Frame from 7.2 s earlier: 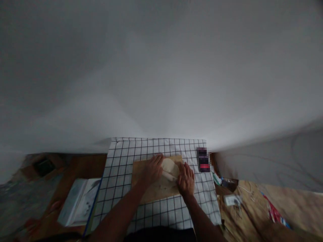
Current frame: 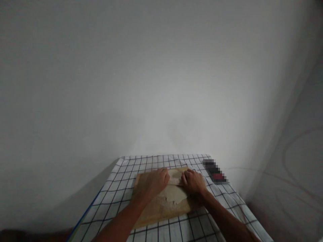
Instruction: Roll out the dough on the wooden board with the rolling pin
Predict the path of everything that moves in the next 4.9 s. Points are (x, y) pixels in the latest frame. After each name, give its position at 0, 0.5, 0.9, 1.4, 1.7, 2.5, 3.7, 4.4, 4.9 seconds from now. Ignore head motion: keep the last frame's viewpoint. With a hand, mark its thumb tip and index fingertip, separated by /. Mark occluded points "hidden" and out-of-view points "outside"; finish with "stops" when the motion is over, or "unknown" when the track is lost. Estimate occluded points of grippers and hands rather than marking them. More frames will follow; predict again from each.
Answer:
wooden rolling pin: (175, 182) (177, 194) (179, 196) (178, 202) (182, 202) (177, 215) (166, 178) (167, 167) (166, 165)
wooden cutting board: (167, 194) (167, 194) (167, 194) (167, 194) (167, 194) (165, 192) (160, 171) stops
left hand: (166, 174)/(167, 177) (169, 177)/(171, 175) (171, 179)/(173, 171) unknown
right hand: (184, 174)/(185, 180) (186, 181)/(183, 176) (189, 188)/(186, 179) (183, 202)/(184, 192) (202, 166)/(203, 180) (190, 170)/(191, 172) (178, 175)/(175, 176) (172, 157)/(172, 158) (173, 155)/(173, 155)

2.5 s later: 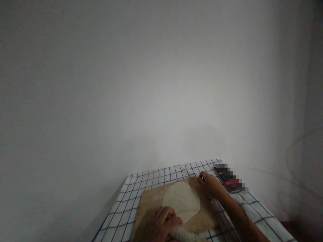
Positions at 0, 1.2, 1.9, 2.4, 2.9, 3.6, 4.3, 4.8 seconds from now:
wooden rolling pin: (186, 235) (172, 191) (173, 179) (173, 176) (173, 184) (175, 185) (168, 189) (175, 182)
wooden cutting board: (174, 208) (165, 183) stops
left hand: outside/(180, 224) (167, 195)/(165, 190) (167, 170)/(169, 168) (163, 166)/(165, 165) (163, 177)/(166, 174) (165, 175)/(167, 170) (163, 180)/(166, 174) (167, 172)/(168, 170)
right hand: (198, 178)/(200, 180) (184, 185)/(181, 187) (177, 166)/(178, 167) (179, 164)/(179, 164) (179, 177)/(180, 172) (178, 180)/(179, 176) (171, 196)/(172, 184) (180, 174)/(181, 172)

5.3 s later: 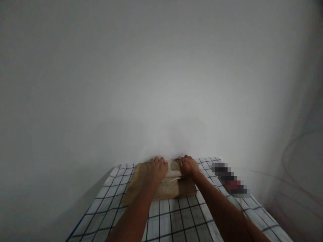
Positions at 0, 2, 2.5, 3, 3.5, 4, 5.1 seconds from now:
wooden rolling pin: (173, 174) (167, 169) (168, 169) (169, 171) (169, 172) (171, 175) (164, 172)
left hand: (164, 162)/(163, 164) (165, 155)/(163, 159) (165, 157)/(164, 161) (165, 159)/(164, 164) (164, 161)/(163, 166) (164, 168)/(165, 166) (163, 162)/(162, 163)
right hand: (181, 161)/(181, 163) (174, 155)/(175, 159) unknown

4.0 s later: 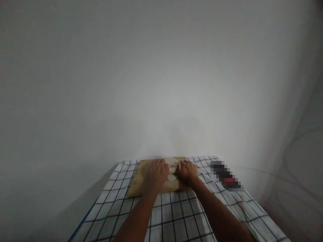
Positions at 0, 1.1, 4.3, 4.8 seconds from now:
wooden rolling pin: (171, 170) (165, 168) (186, 160) (190, 160)
flat sheet of dough: (172, 171) (172, 171) (174, 177) (174, 177)
left hand: (165, 164)/(166, 162) (164, 158)/(163, 160) (158, 171)/(160, 166) (165, 169)/(165, 167)
right hand: (180, 163)/(181, 167) (173, 158)/(174, 157) (191, 169)/(192, 173) (193, 170)/(192, 173)

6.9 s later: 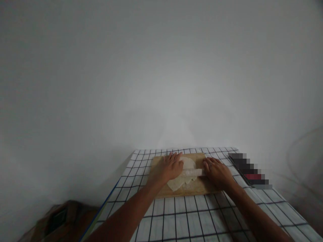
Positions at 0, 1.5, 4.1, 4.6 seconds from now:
wooden rolling pin: (193, 173) (203, 151) (186, 164) (188, 168)
left hand: (181, 162)/(181, 153) (167, 180)/(170, 172) (175, 153)/(175, 148) (176, 157)/(178, 150)
right hand: (205, 164)/(203, 164) (210, 163)/(209, 162) (195, 152)/(194, 153) (202, 161)/(199, 157)

